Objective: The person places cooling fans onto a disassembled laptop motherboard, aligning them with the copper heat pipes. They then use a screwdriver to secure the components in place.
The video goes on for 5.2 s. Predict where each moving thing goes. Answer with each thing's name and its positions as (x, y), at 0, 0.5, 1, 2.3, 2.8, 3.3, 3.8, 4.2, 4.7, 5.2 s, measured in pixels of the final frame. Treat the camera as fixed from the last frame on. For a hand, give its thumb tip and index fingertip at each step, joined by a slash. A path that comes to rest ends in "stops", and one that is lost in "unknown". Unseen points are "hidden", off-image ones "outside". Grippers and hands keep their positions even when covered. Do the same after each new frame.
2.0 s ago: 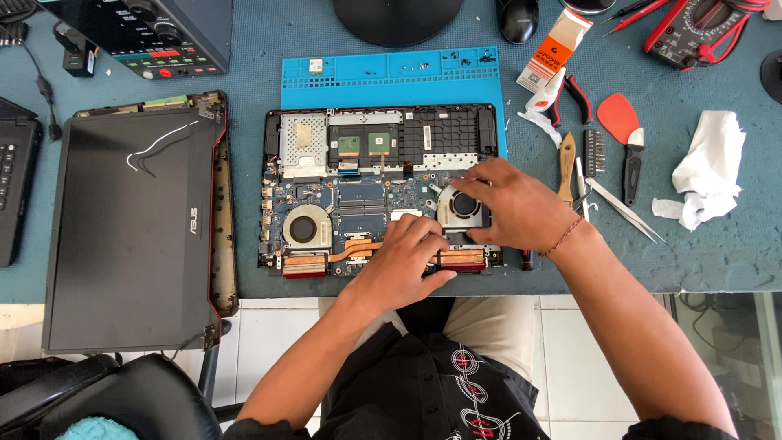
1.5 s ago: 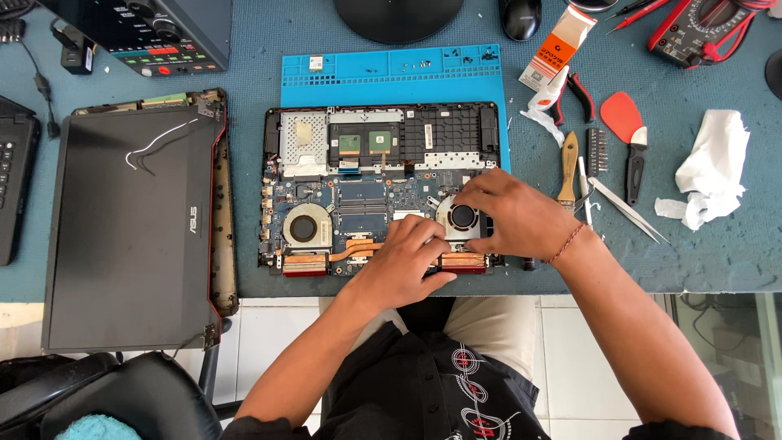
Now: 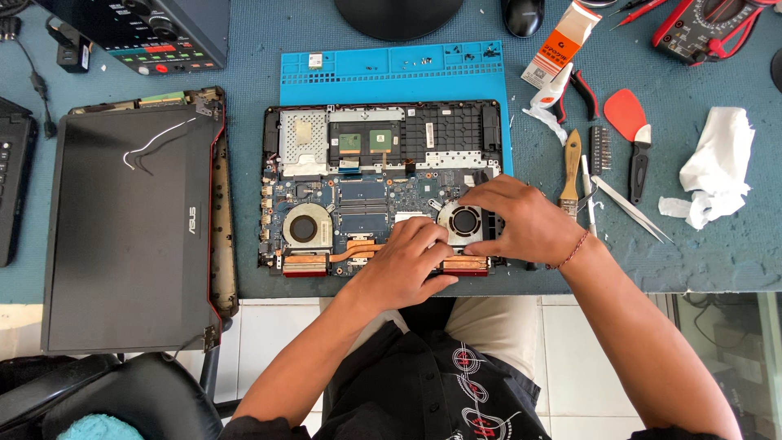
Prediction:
left hand: (456, 280)/(448, 256) (455, 281)/(449, 257) (457, 279)/(449, 256) (316, 265)/(286, 228) (300, 288)/(277, 219) (311, 193)/(311, 171) (309, 259)/(249, 211) (334, 282)/(261, 223) (340, 276)/(270, 225) (336, 276)/(259, 236)
right hand: (465, 249)/(460, 204) (476, 249)/(473, 193) (480, 249)/(482, 198) (455, 195)/(441, 167) (423, 210)/(417, 171) (431, 214)/(429, 173) (392, 179)/(392, 171) (402, 175)/(400, 173) stops

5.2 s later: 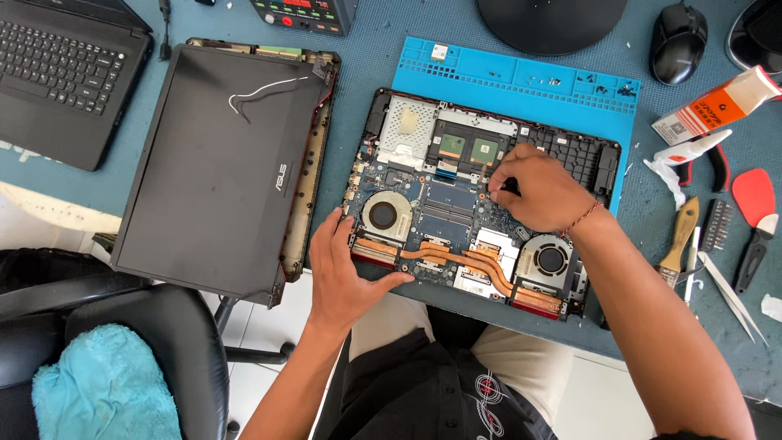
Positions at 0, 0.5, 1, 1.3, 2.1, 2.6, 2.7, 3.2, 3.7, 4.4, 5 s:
left hand: (411, 278)/(349, 217) (409, 277)/(354, 234) (411, 277)/(349, 217) (410, 277)/(358, 223) (416, 282)/(362, 209) (418, 198)/(371, 164) (417, 199)/(369, 166) (398, 186)/(373, 167) (353, 156)/(356, 153) (346, 152)/(343, 156) (351, 156)/(352, 156)
right hand: (496, 194)/(495, 189) (497, 194)/(495, 191) (497, 193)/(497, 190) (499, 194)/(496, 190) (498, 194)/(499, 189) (497, 194)/(497, 191) (496, 194)/(496, 189) (484, 176)/(486, 170) (372, 153)/(367, 146) stops

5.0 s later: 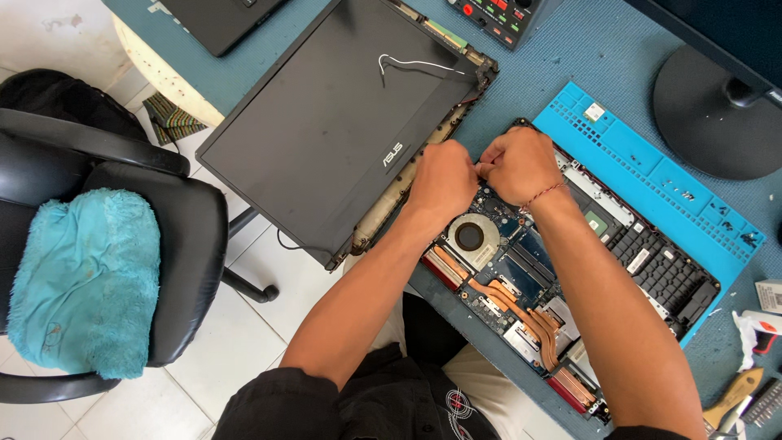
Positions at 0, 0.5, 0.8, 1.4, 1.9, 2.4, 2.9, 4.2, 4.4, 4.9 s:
left hand: (471, 168)/(468, 167) (465, 173)/(467, 164) (473, 174)/(466, 171) (452, 204)/(439, 205) (451, 198)/(437, 204) (548, 336)/(559, 314) (536, 361)/(539, 334) (535, 355)/(533, 332) (533, 355)/(535, 333) (533, 369)/(531, 358)
right hand: (483, 170)/(483, 163) (489, 171)/(485, 159) (486, 175)/(483, 165) (562, 226)/(559, 213) (606, 352)/(626, 340) (634, 389)/(657, 382) (602, 381)/(650, 373) (599, 386)/(654, 357) (605, 390)/(661, 358) (598, 410)/(623, 391)

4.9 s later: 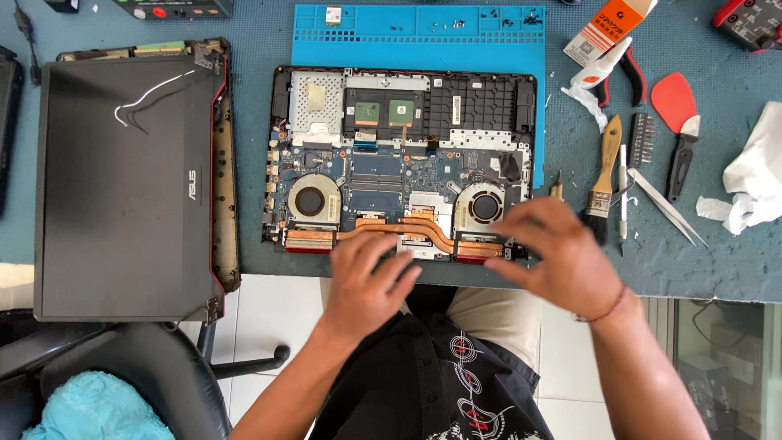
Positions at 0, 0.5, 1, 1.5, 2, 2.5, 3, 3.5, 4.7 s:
left hand: (417, 269)/(411, 261) (414, 261)/(418, 259) (374, 262)/(365, 253) (305, 254)/(298, 231) (305, 255)/(283, 231) (300, 254)/(282, 235) (300, 251)/(285, 236) (283, 251)/(281, 239) (292, 254)/(282, 240)
right hand: (488, 259)/(490, 230) (461, 259)/(455, 248) (420, 248)/(419, 221) (413, 240)/(409, 226) (361, 249)/(353, 223) (360, 244)/(350, 236) stops

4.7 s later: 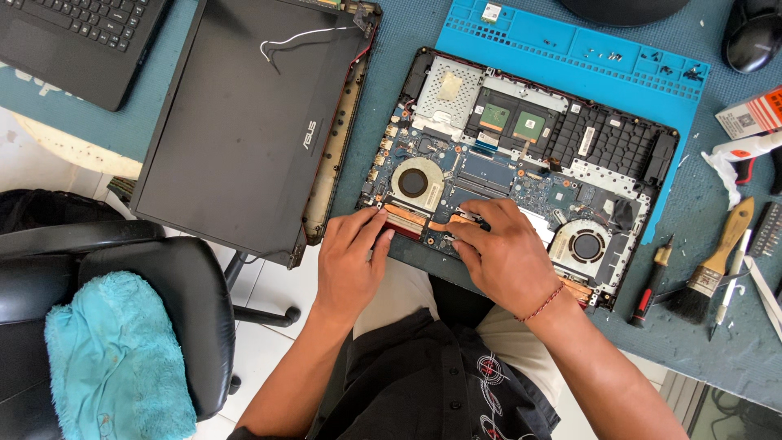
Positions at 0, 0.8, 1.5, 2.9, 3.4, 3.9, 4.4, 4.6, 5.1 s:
red and black screwdriver: (651, 284) (651, 284) (651, 284) (651, 284) (651, 284) (651, 284) (651, 284) (654, 285) (629, 257)
left hand: (390, 230)/(386, 213) (390, 228)/(382, 216) (411, 235)/(402, 221) (459, 239)/(469, 225) (464, 238)/(472, 213) (462, 238)/(462, 225) (525, 274)/(540, 244) (523, 272)/(539, 247) (587, 227)/(590, 220)
right hand: (458, 240)/(450, 231) (459, 239)/(450, 227) (506, 233)/(520, 205) (479, 250)/(490, 220) (473, 252)/(486, 226) (473, 250)/(491, 230) (655, 266)/(677, 261) (647, 267)/(664, 267) (603, 253)/(596, 244)

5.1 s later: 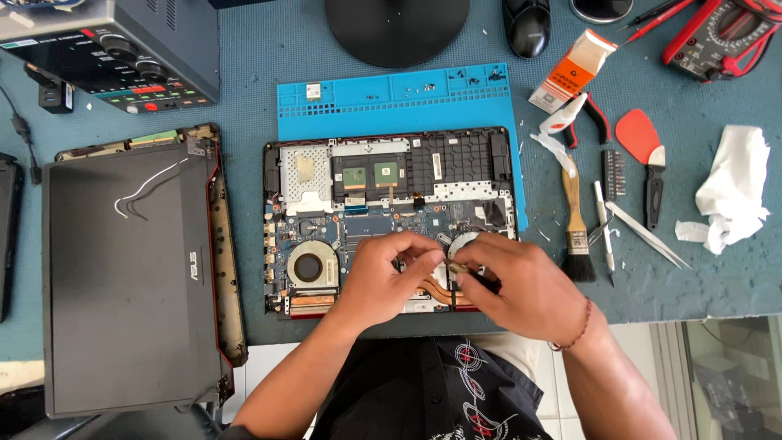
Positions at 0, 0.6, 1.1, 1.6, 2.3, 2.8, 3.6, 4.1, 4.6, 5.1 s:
red and black screwdriver: (477, 275) (436, 237) (446, 115) (427, 107) (453, 198) (426, 291) (461, 289) stops
tiny screw: hidden hidden hidden (408, 92) (415, 192) (385, 277) (423, 271) stops
left hand: (442, 257)/(445, 248) (392, 228)/(398, 227) (380, 220)/(383, 221) (375, 212)/(376, 218) (381, 206)/(374, 179) (377, 286)/(387, 269) (422, 290)/(424, 259) (423, 278)/(422, 262) (425, 281)/(424, 264) (419, 276)/(422, 261)
right hand: (465, 273)/(457, 267) (433, 243)/(413, 229) (451, 125)/(443, 108) (436, 118)/(430, 103) (448, 199)/(433, 184) (430, 294)/(413, 280) (456, 290)/(448, 275) (456, 291)/(448, 274) (458, 292)/(454, 275) (459, 291)/(454, 272)

